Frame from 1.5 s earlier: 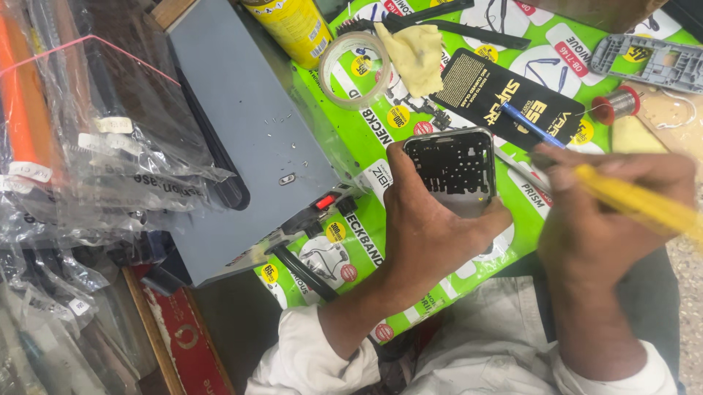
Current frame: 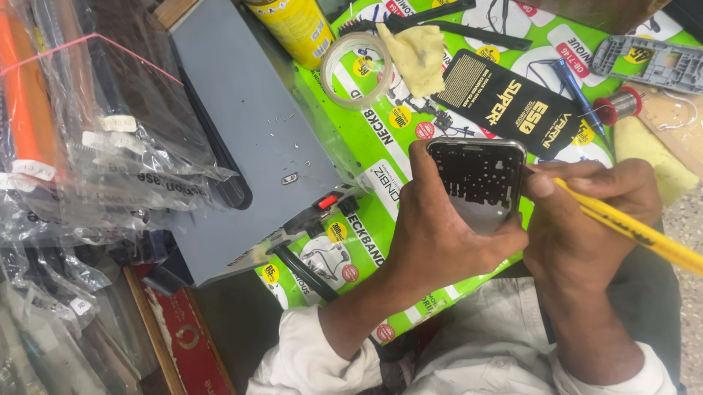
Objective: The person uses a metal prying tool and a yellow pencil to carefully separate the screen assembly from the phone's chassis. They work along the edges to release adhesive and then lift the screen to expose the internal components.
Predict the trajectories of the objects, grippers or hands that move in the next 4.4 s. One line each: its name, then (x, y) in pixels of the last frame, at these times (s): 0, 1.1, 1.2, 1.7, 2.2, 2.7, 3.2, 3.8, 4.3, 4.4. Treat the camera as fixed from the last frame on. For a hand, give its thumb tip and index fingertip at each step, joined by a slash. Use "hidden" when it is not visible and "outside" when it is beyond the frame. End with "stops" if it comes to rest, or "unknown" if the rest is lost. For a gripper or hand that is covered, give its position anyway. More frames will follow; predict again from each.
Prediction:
yellow utility knife: (626, 224) (607, 200) (607, 220) (576, 275) (662, 205) (663, 209) (657, 210) (664, 218) (617, 252) (617, 253)
phone screen assembly with circuit board: (476, 187) (465, 181) (462, 179) (454, 175) (453, 260) (458, 287) (457, 293) (488, 227) (479, 192) (479, 193)
silver and white phone chassis frame: (516, 187) (500, 181) (495, 181) (483, 175) (467, 237) (476, 266) (475, 270) (494, 227) (506, 195) (506, 196)
left hand: (519, 218)/(441, 142) (498, 209)/(416, 121) (487, 205)/(395, 115) (494, 191)/(433, 111) (416, 234)/(530, 139) (414, 276)/(552, 188) (412, 267)/(554, 195) (497, 251)/(500, 142) (496, 216)/(474, 128) (496, 216)/(473, 132)
right hand: (540, 181)/(581, 195) (528, 172)/(555, 175) (515, 174)/(547, 186) (517, 193)/(551, 213) (616, 176)/(646, 180) (617, 185)/(645, 187) (615, 191)/(643, 186) (623, 192)/(643, 195) (550, 184)/(578, 203) (549, 182)/(575, 204)

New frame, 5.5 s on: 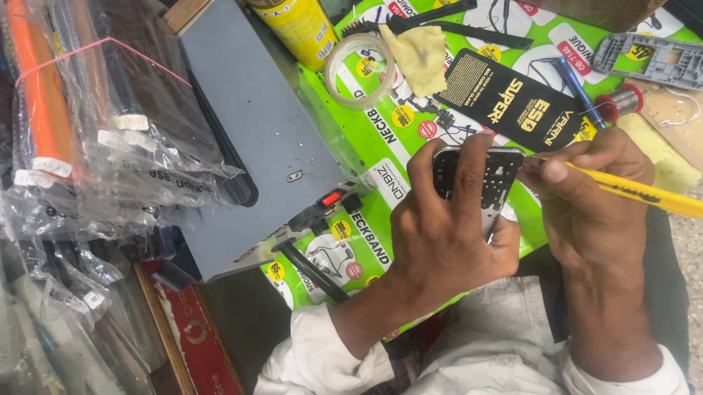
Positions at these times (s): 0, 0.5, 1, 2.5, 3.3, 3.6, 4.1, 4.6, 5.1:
yellow utility knife: (626, 189) (618, 181) (616, 183) (568, 257) (631, 190) (631, 177) (651, 165) (511, 93) (511, 93)
phone screen assembly with circuit board: (487, 189) (484, 187) (480, 185) (472, 182) (493, 186) (493, 188) (461, 180) (468, 185) (473, 186)
silver and white phone chassis frame: (505, 195) (501, 195) (497, 191) (500, 182) (509, 190) (509, 193) (484, 188) (492, 191) (496, 199)
left hand: (492, 212)/(476, 137) (488, 211)/(473, 133) (484, 208)/(466, 124) (469, 205)/(481, 141) (476, 212)/(492, 142) (477, 217)/(495, 142) (464, 209)/(456, 122) (465, 216)/(472, 130) (472, 215)/(469, 128)
right hand: (555, 169)/(580, 175) (550, 164)/(571, 164) (546, 159)/(567, 153) (517, 177)/(537, 188) (549, 173)/(570, 171) (558, 173)/(571, 169) (597, 147)/(603, 148) (536, 132)/(560, 112) (515, 189)/(521, 160)

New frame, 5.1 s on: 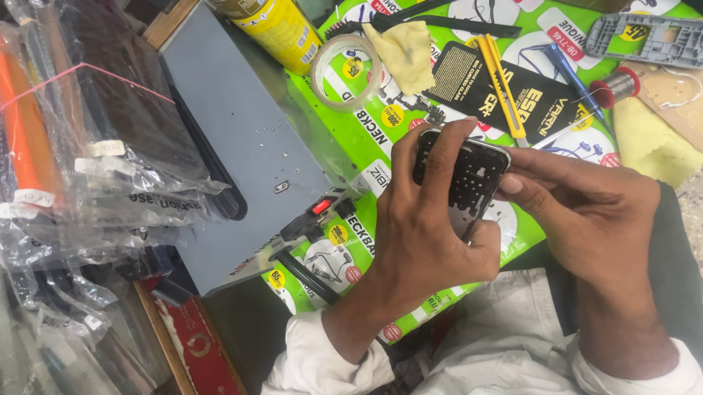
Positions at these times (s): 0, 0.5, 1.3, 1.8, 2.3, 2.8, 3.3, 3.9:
phone screen assembly with circuit board: (467, 184) (462, 209) (448, 219) (456, 213) (463, 219) (467, 230) (488, 228) (460, 232)
silver and white phone chassis frame: (492, 195) (499, 189) (504, 193) (507, 188) (510, 192) (512, 191) (517, 189) (533, 218)
left hand: (469, 213)/(457, 126) (474, 243)/(467, 128) (445, 211)/(456, 127) (468, 225)/(478, 148) (463, 240)/(480, 162) (473, 247)/(488, 165) (483, 258)/(507, 183) (444, 234)/(479, 139)
right hand: (513, 183)/(517, 153) (524, 158)/(533, 125) (544, 141)/(548, 111) (551, 143)/(564, 120) (550, 142)/(561, 124) (547, 153)/(562, 129) (558, 148)/(570, 127) (583, 167)/(604, 147)

